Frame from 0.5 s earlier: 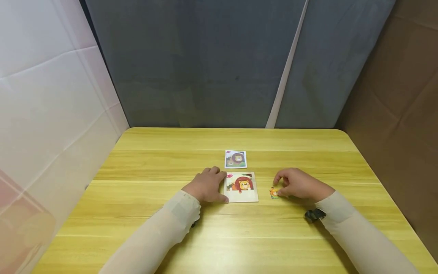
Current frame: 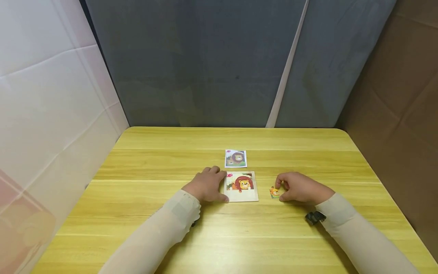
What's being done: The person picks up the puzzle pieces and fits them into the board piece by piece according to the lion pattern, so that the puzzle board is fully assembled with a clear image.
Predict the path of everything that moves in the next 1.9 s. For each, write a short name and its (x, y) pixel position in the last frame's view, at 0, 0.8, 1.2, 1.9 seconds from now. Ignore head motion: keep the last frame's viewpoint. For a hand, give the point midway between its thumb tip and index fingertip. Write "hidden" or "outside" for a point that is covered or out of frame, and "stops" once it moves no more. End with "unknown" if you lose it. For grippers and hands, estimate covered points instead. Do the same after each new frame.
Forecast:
orange lion cub puzzle piece: (275, 193) (264, 191) (254, 191) hidden
right hand: (268, 194) (258, 191) (248, 192) unknown

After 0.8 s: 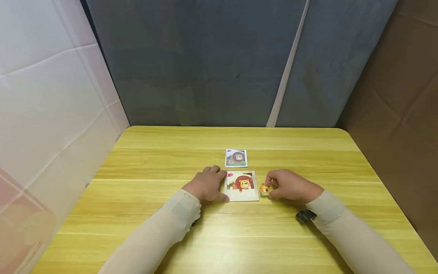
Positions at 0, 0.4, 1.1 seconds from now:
orange lion cub puzzle piece: (264, 191) (254, 190) hidden
right hand: (258, 191) (248, 192) unknown

